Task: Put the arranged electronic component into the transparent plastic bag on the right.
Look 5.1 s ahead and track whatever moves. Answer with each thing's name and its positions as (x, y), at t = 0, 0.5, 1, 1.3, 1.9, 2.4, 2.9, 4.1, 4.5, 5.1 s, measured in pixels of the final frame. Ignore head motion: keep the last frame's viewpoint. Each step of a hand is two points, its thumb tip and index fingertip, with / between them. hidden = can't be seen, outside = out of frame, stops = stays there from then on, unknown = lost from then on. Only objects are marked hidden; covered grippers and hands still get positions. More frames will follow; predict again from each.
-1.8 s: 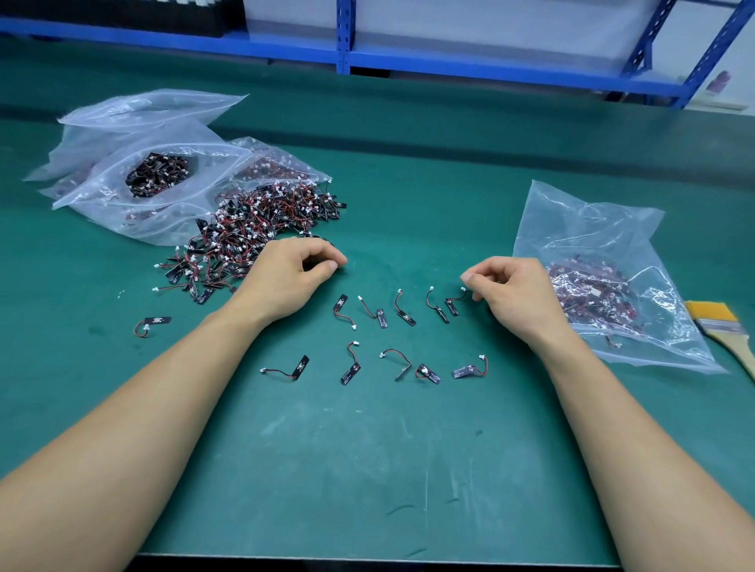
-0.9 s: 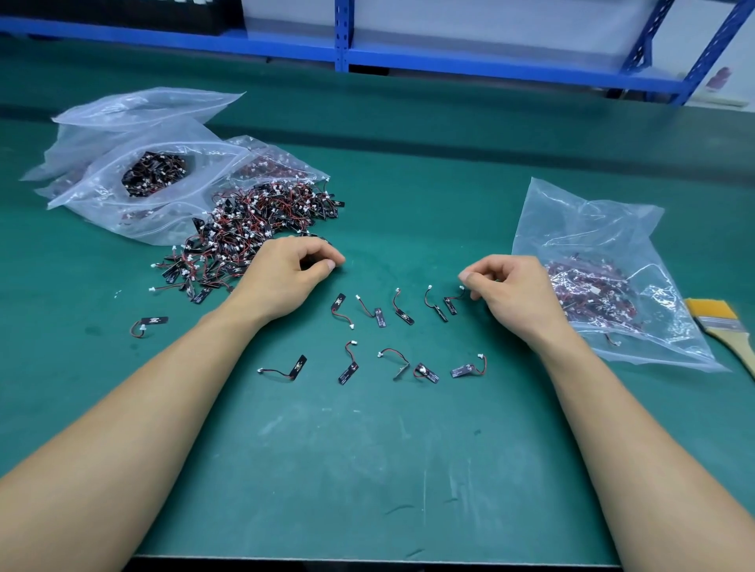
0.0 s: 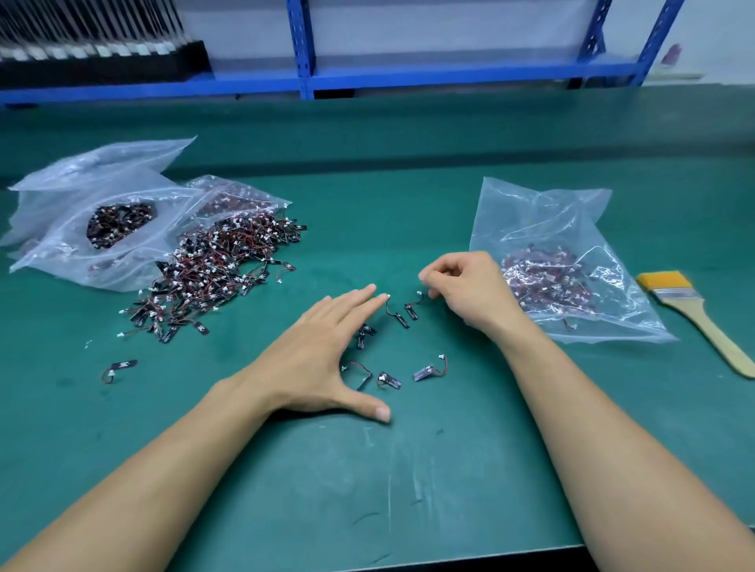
clear plastic bag of components: (551, 269) (551, 269) (534, 257) (522, 259) (525, 266) (520, 268) (517, 269) stops
bunch of small wired components: (380, 348) (399, 319) (389, 326) (389, 315) (390, 321) (385, 312) (463, 284) hidden hidden hidden
left hand: (389, 418)/(386, 292) (415, 331)/(409, 320) (408, 353)/(407, 288) (403, 319)/(399, 311) (410, 334)/(380, 303) (379, 307)/(387, 304) (398, 316)/(453, 270) (455, 326)/(456, 295) (457, 316)/(453, 318) (443, 308)/(453, 280)
right hand: (425, 276)/(422, 284) (429, 294)/(444, 275) (521, 307)/(502, 306) (452, 288)/(446, 274) (472, 290)/(461, 290) (464, 267)/(462, 265) (469, 255)/(465, 251) (468, 260)/(463, 258) stops

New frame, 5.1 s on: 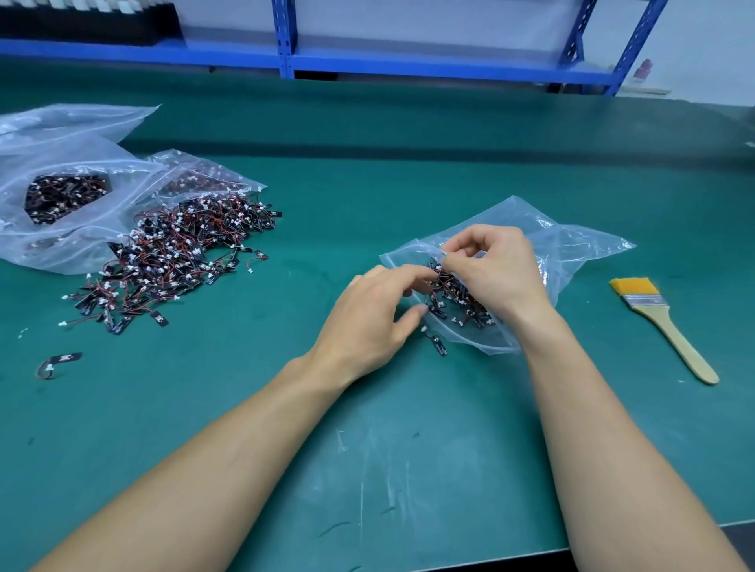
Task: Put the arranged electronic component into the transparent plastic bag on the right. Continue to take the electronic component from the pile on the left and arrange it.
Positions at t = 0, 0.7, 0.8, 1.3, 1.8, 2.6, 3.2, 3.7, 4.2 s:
clear plastic bag of components: (498, 272) (501, 272) (500, 272) (502, 272) (501, 269) (506, 259) (515, 271) stops
small black wired circuit board: hidden hidden hidden hidden hidden hidden (293, 268) (351, 302) (357, 305)
left hand: (424, 307)/(435, 278) (445, 331)/(435, 321) (443, 332)/(434, 324) (428, 311)/(439, 290) (465, 352)/(471, 297) (320, 304)/(322, 280) (321, 305)/(306, 268) (310, 320)/(326, 301) (300, 313)/(305, 314)
right hand: (449, 259)/(443, 258) (447, 260)/(443, 260) (447, 260)/(443, 259) (449, 258)/(443, 257) (448, 260)/(444, 259) (399, 277)/(427, 304) (382, 301)/(396, 285) (375, 302)/(362, 282) (361, 315)/(361, 309)

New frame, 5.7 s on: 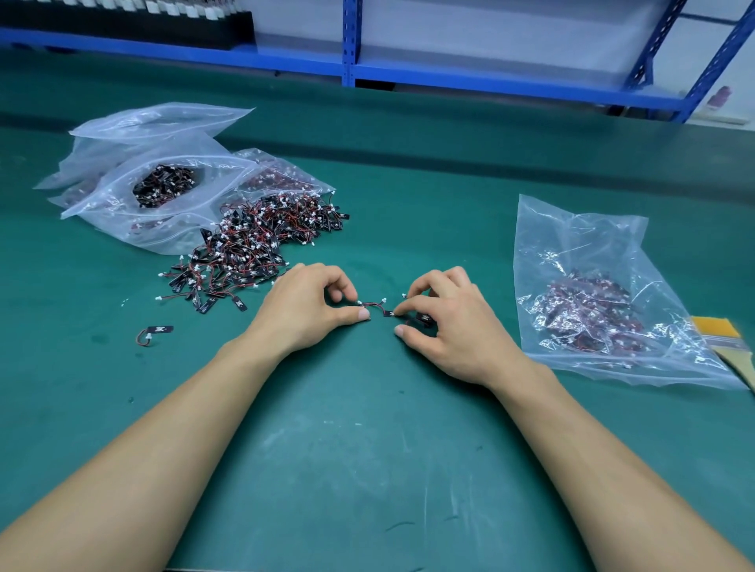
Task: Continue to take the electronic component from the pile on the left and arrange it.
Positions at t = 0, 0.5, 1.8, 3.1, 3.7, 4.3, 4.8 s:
small black wired circuit board: hidden hidden (418, 281) (422, 304) (422, 304) (422, 304) (440, 307)
small black wired circuit board: hidden hidden hidden (443, 310) (447, 306) (456, 300) (461, 302)
left hand: (372, 312)/(353, 301) (376, 311)/(367, 307) (388, 317)/(391, 313) (379, 323)/(393, 310) (416, 347)/(426, 324) (410, 328)/(412, 316) (432, 345)/(430, 310)
right hand: (394, 325)/(393, 310) (387, 325)/(389, 304) (420, 284)/(421, 293) (424, 321)/(426, 310) (456, 302)/(447, 304) (469, 301)/(451, 300) (471, 293)/(454, 299)

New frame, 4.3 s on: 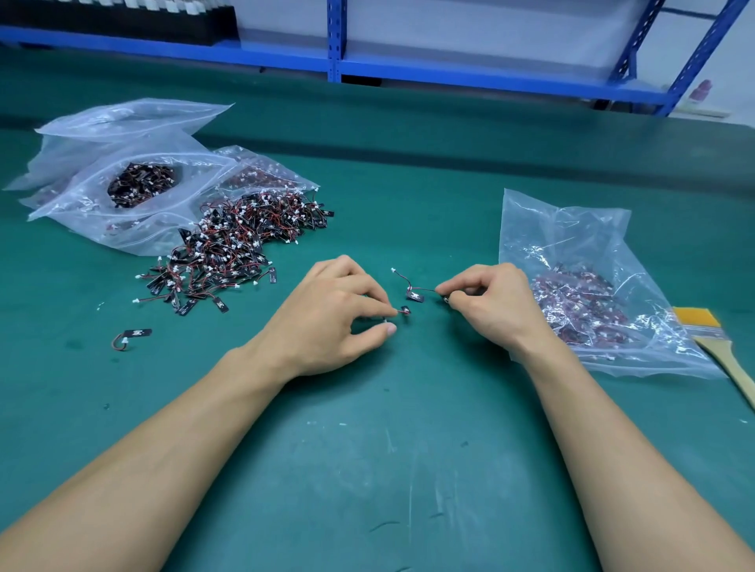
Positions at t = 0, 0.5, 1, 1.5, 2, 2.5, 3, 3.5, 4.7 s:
small black wired circuit board: (414, 296) (420, 304) stops
small black wired circuit board: hidden hidden hidden hidden (308, 297) (334, 358) (322, 353) stops
small black wired circuit board: hidden hidden hidden hidden hidden hidden hidden (333, 262) (406, 382)
left hand: (394, 325)/(396, 314) (416, 341)/(415, 307) (426, 352)/(427, 313) (293, 275)/(292, 267) (320, 296)/(330, 272) (355, 345)/(364, 303) (264, 274)/(284, 262) (331, 259)/(340, 250) (299, 253)/(309, 244)
right hand: (454, 297)/(436, 297) (455, 288)/(438, 295) (452, 293)/(440, 301) (448, 273)/(454, 293) stops

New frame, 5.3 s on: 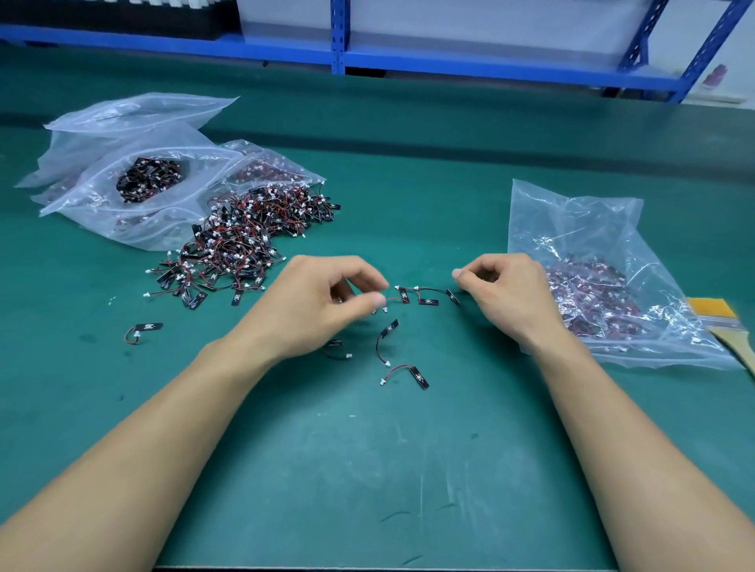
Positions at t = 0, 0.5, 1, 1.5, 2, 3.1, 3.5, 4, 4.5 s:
small black wired circuit board: (386, 333) (371, 315) stops
small black wired circuit board: hidden hidden hidden hidden hidden (281, 247) (277, 248) (392, 293) (432, 299)
small black wired circuit board: hidden hidden hidden hidden hidden hidden hidden (379, 271) (389, 315)
left hand: (378, 302)/(382, 295) (273, 269)/(287, 262) (273, 231)/(286, 222) (270, 250)/(282, 253) (266, 253)/(278, 249) (286, 210)/(283, 213) (281, 210)/(285, 213) (370, 263)/(381, 263) (382, 290)/(383, 280)
right hand: (456, 270)/(461, 289) (457, 270)/(460, 290) (456, 270)/(461, 289) (457, 271)/(460, 289) (457, 271)/(461, 290) (457, 269)/(459, 287) (456, 268)/(459, 288) (408, 299)/(404, 290) (427, 297)/(437, 314)

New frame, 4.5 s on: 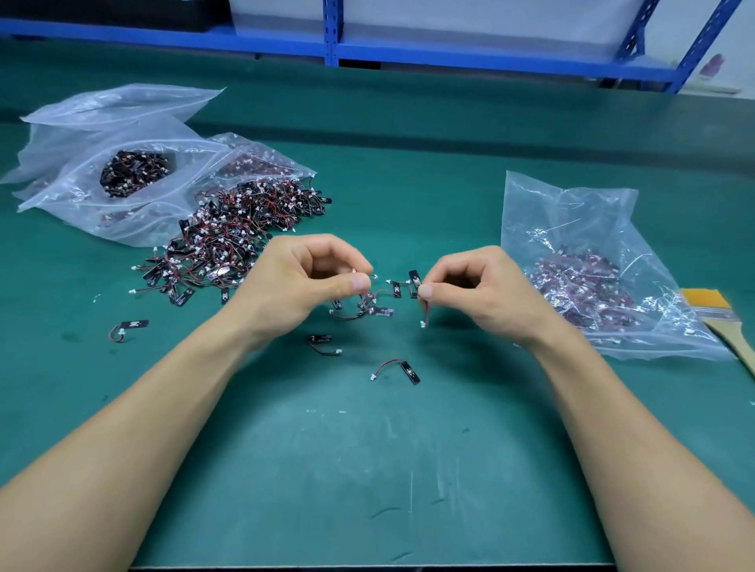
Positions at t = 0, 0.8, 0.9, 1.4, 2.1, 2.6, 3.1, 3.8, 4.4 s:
small black wired circuit board: (366, 298) (366, 298) (366, 298) (366, 298) (355, 294) (347, 292) stops
small black wired circuit board: (406, 370) (395, 361) (396, 363) (423, 356) stops
small black wired circuit board: (419, 292) (432, 323) (433, 327) (442, 347) stops
small black wired circuit board: (377, 309) (370, 382) (370, 382) (370, 382) (370, 382) (370, 382) (370, 382) (366, 357) (366, 357)
left hand: (370, 284)/(370, 274) (355, 293)/(344, 294) (348, 289)/(339, 291) (343, 289)/(343, 276) (350, 302)/(373, 293) (356, 303)/(366, 295) (381, 344)/(380, 287) (334, 279)/(324, 282) (343, 328)/(316, 341)
right hand: (417, 291)/(427, 308) (385, 367)/(394, 354) (389, 364)/(396, 361) (414, 341)/(438, 343) (415, 309)/(418, 309) (428, 297)/(419, 289) (416, 312)/(419, 305) (438, 303)/(446, 313) (447, 296)/(452, 308)

